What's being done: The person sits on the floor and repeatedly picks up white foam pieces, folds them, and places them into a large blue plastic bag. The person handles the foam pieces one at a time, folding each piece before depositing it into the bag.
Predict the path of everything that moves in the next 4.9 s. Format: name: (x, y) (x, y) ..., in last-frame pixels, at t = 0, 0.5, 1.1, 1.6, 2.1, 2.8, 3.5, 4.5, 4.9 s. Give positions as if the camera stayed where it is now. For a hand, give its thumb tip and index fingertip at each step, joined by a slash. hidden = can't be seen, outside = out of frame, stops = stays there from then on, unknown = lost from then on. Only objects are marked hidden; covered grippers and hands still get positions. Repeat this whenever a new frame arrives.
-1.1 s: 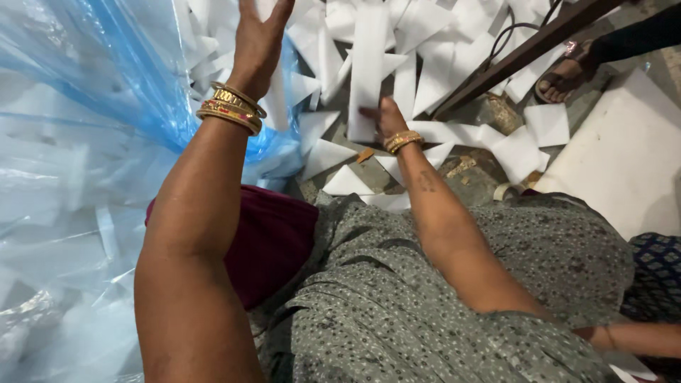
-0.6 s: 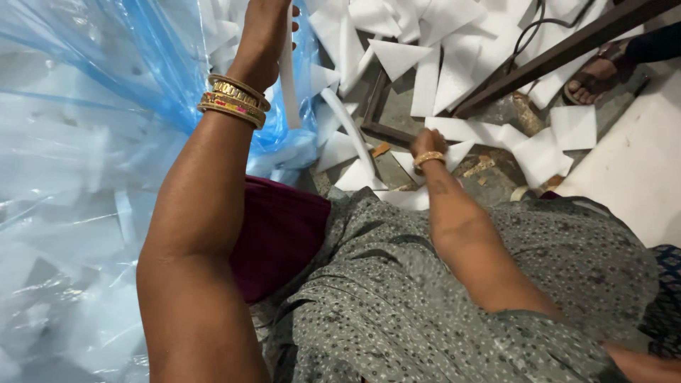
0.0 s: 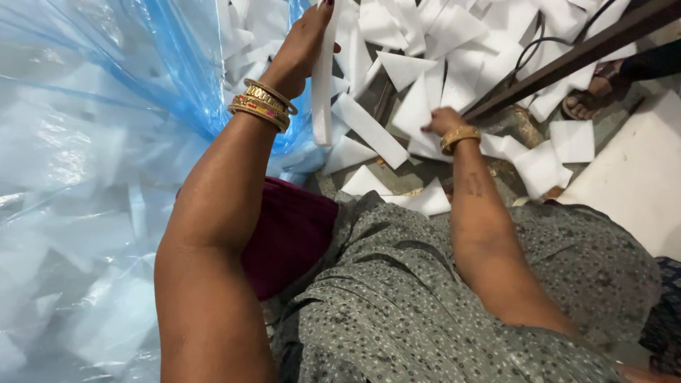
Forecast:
long white foam strip: (322, 69) (322, 81) (369, 123) (379, 114) (392, 66) (418, 72) (386, 126) (299, 75) (310, 61)
white foam triangle: (417, 112) (402, 94) (408, 91) (414, 85) (423, 33) (456, 35) (421, 86) (344, 74) (368, 91)
left hand: (326, 1)/(337, 20) (333, 20)/(340, 28) (376, 83)/(378, 48) (377, 73)/(382, 34) outside (399, 4)/outside (388, 80)/(390, 33) (293, 16)/outside (288, 5)/outside
right hand: (423, 131)/(431, 124) (414, 110)/(415, 104) (421, 112)/(425, 60) (430, 100)/(429, 45) (437, 42)/outside (464, 46)/outside (435, 93)/(426, 35) (431, 80)/(431, 63) (392, 136)/(396, 124)

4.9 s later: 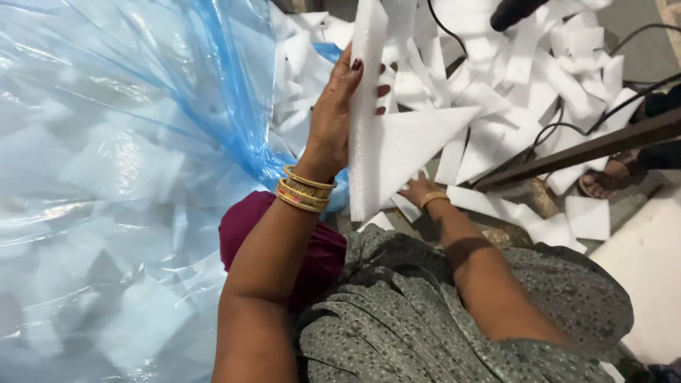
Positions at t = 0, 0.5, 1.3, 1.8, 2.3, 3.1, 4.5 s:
long white foam strip: (365, 112) (363, 109) (394, 145) (399, 159) (403, 159) (451, 87) (403, 176)
white foam triangle: (412, 144) (389, 142) (412, 177) (423, 184) (426, 186) (484, 124) (425, 197)
white foam triangle: hidden hidden (448, 124) (438, 131) (440, 132) (488, 57) (429, 143)
left hand: (357, 67)/(357, 39) (369, 76)/(358, 40) (408, 121)/(406, 84) (409, 125)/(409, 91) (408, 124)/(413, 92) (443, 29)/(459, 13) (406, 147)/(400, 107)
right hand: (412, 178)/(417, 167) (464, 146)/(457, 128) (476, 156)/(466, 131) (460, 152)/(455, 113) (457, 148)/(455, 109) (510, 67)/(502, 30) (450, 156)/(441, 116)

